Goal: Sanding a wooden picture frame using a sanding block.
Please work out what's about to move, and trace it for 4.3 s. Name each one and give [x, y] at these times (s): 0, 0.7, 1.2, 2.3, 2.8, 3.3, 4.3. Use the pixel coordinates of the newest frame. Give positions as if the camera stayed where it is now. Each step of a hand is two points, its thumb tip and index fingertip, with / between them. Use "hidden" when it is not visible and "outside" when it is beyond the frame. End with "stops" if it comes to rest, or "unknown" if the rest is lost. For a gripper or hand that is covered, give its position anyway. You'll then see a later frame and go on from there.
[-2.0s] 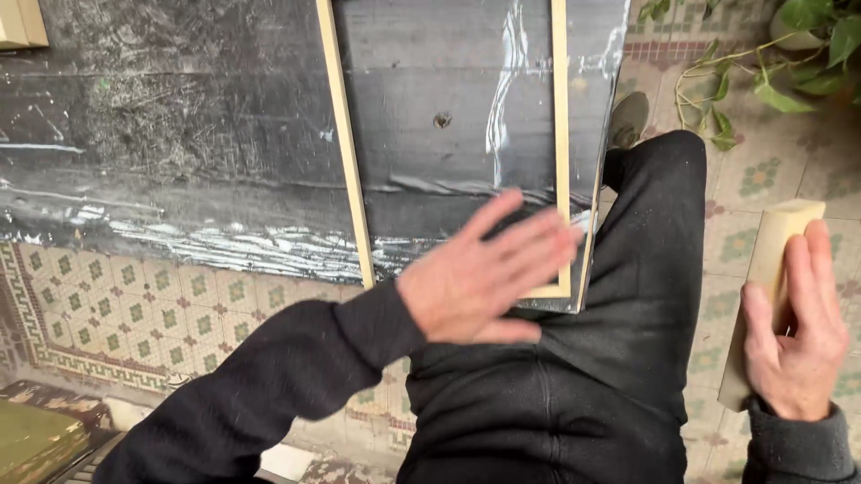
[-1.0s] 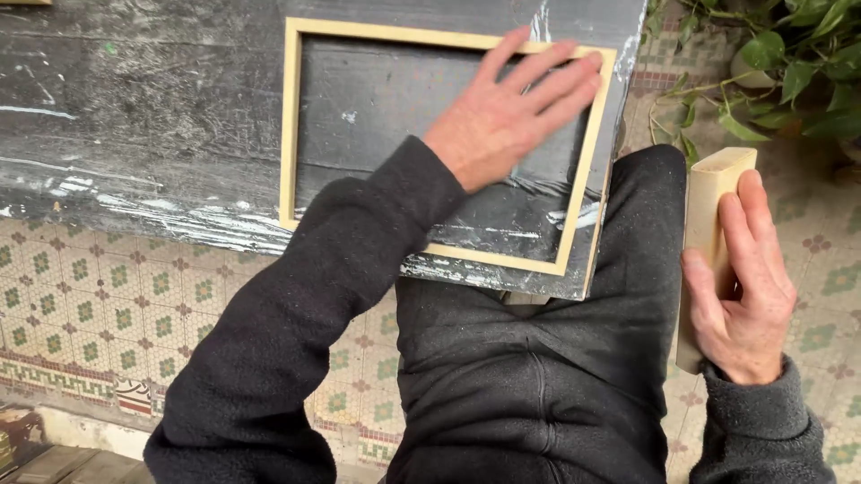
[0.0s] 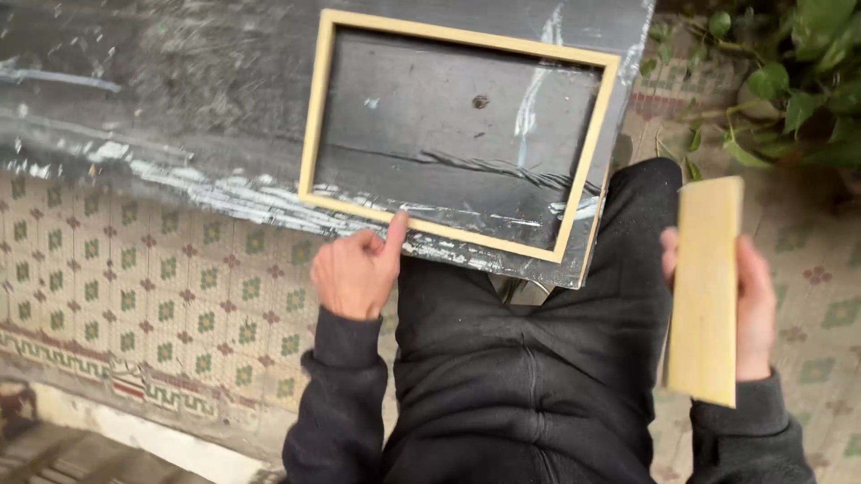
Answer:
large wooden picture frame: [455, 136] [414, 86] [551, 80] [581, 119] [602, 86] [587, 65] [635, 85]
wooden sanding block: [705, 289] [645, 302] [504, 215] [543, 245] [494, 274] [593, 222] [548, 251]
left hand: [400, 222]/[378, 259] [296, 145]/[282, 148] [413, 254]/[363, 227] [421, 244]/[395, 219] [419, 263]/[392, 236] [443, 249]/[425, 226] [414, 285]/[384, 254]
right hand: [755, 245]/[706, 228] [632, 304]/[682, 224] [505, 247]/[487, 202] [521, 274]/[490, 235] [496, 294]/[466, 247] [566, 273]/[540, 225] [540, 310]/[510, 272]

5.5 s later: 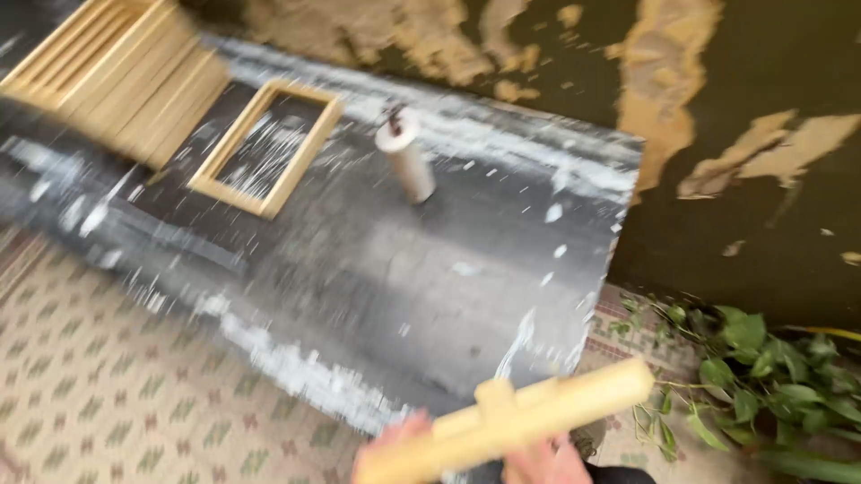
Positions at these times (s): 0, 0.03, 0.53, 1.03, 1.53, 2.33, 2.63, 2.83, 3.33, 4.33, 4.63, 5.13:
large wooden picture frame: [509, 423] [511, 410] [526, 327] [544, 324] [535, 319] [530, 334] [532, 339] [529, 344] [538, 351] [522, 342] [528, 344] [521, 348]
wooden sanding block: [510, 437] [511, 438] [514, 386] [510, 398] [533, 391] [545, 375] [541, 376] [531, 402] [520, 383] [500, 379] [498, 385] [508, 362]
left hand: [427, 437]/[422, 406] [424, 438]/[418, 406] [401, 390]/[395, 367] [411, 383]/[410, 363] [414, 381]/[413, 365] [410, 386]/[411, 367] [409, 388]/[409, 369] [408, 389]/[410, 367] [413, 391]/[413, 370] [416, 396]/[415, 367] [420, 398]/[416, 366] [421, 401]/[416, 364]

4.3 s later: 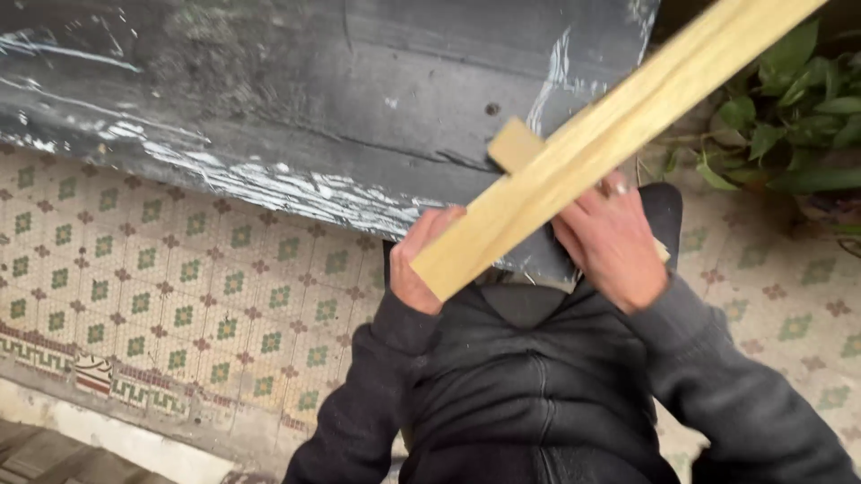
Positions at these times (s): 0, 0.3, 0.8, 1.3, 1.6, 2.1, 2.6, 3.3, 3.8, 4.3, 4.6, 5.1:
large wooden picture frame: [605, 138] [611, 139] [604, 147] [625, 143] [612, 139] [586, 129] [600, 135] [610, 135] [560, 107] [504, 109] [503, 108] [496, 100]
wooden sanding block: [572, 195] [570, 202] [585, 170] [623, 162] [594, 194] [537, 245] [515, 242] [542, 249] [515, 236] [582, 203] [574, 209] [509, 250]
left hand: [471, 240]/[463, 208] [475, 242]/[464, 207] [479, 245]/[463, 204] [466, 241]/[463, 205] [463, 241]/[459, 206] [462, 237]/[451, 211] [458, 235]/[448, 200] [459, 235]/[448, 199] [461, 231]/[449, 202] [457, 225]/[447, 202] [452, 221]/[440, 197] [454, 212]/[439, 182]
right hand: [574, 210]/[561, 183] [573, 213]/[562, 185] [568, 204]/[562, 164] [575, 204]/[567, 167] [555, 240]/[538, 212] [527, 265]/[513, 231] [518, 266]/[496, 231] [528, 269]/[511, 236] [523, 259]/[503, 218] [558, 244]/[541, 206] [549, 251]/[533, 213] [509, 266]/[498, 228]

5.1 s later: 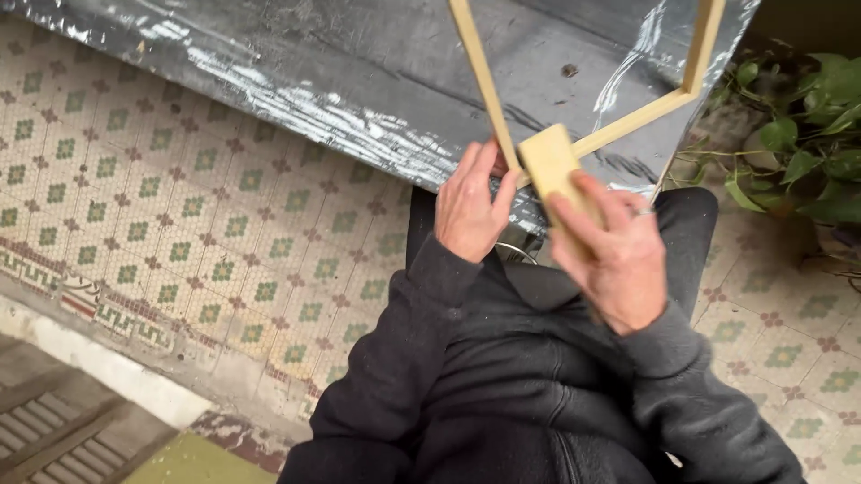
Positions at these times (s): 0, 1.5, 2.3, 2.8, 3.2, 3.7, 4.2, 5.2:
large wooden picture frame: [592, 56] [598, 66] [596, 60] [570, 37] [567, 24] [563, 25] [566, 26] [566, 33]
wooden sanding block: [574, 215] [583, 207] [620, 203] [616, 165] [640, 175] [663, 156] [713, 140] [645, 151]
right hand: [568, 232]/[570, 190] [553, 237]/[556, 198] [596, 222]/[596, 182] [619, 202]/[614, 158] [641, 192]/[637, 150] [651, 180]/[648, 139] [666, 171]/[668, 128] [638, 186]/[634, 141]

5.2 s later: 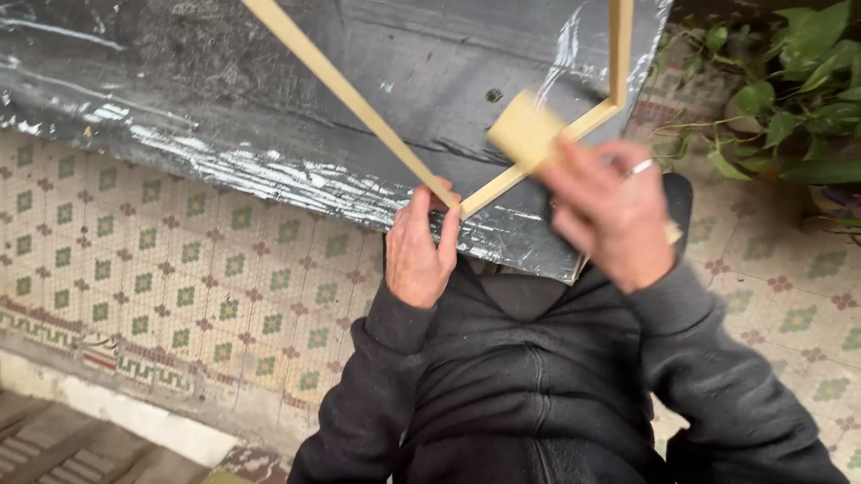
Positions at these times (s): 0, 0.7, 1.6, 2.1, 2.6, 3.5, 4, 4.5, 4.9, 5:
large wooden picture frame: [478, 65] [503, 100] [487, 96] [486, 81] [486, 87] [491, 76] [495, 56] [500, 15] [600, 85] [577, 121]
wooden sanding block: [576, 175] [508, 229] [501, 230] [499, 209] [491, 215] [570, 179] [669, 225] [699, 275] [561, 212] [528, 187]
left hand: [456, 208]/[446, 187] [452, 203]/[436, 175] [452, 199]/[427, 161] [449, 198]/[426, 161] [450, 201]/[425, 162] [447, 202]/[428, 165] [458, 197]/[448, 168] [424, 200]/[413, 166] [449, 196]/[446, 132] [463, 206]/[453, 140]
right hand: [576, 207]/[561, 168] [516, 250]/[504, 215] [493, 249]/[483, 217] [490, 236]/[482, 202] [489, 241]/[480, 208] [553, 222]/[542, 182] [661, 250]/[682, 213] [730, 266]/[712, 224] [548, 238]/[552, 193] [519, 219]/[508, 179]

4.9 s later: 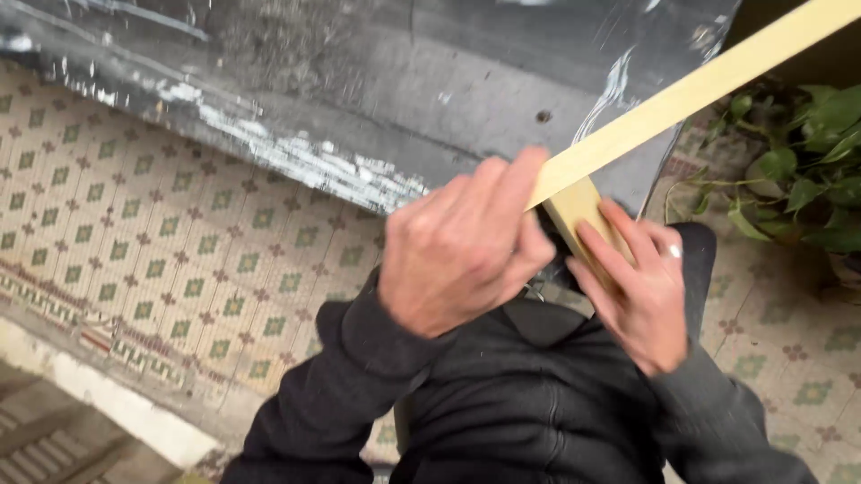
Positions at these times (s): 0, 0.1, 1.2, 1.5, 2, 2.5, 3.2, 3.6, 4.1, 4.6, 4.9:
large wooden picture frame: [673, 108] [647, 139] [585, 164] [584, 158] [587, 154] [606, 149] [601, 154] [596, 159] [622, 151] [632, 141] [634, 140]
wooden sanding block: [596, 242] [563, 217] [551, 210] [554, 205] [557, 239] [518, 246] [521, 258] [551, 219] [550, 258] [573, 194] [607, 172]
left hand: [514, 202]/[524, 140] [523, 214]/[530, 148] [481, 237]/[472, 202] [477, 234]/[471, 200] [475, 235]/[467, 200] stops
right hand: [579, 268]/[590, 222] [551, 249]/[547, 208] [541, 264]/[533, 229] [545, 266]/[534, 228] [551, 277]/[538, 240] [542, 282]/[524, 240] [531, 291]/[516, 248] [541, 277]/[528, 235] [563, 284]/[549, 243] [573, 249]/[562, 205] [592, 238]/[579, 192]

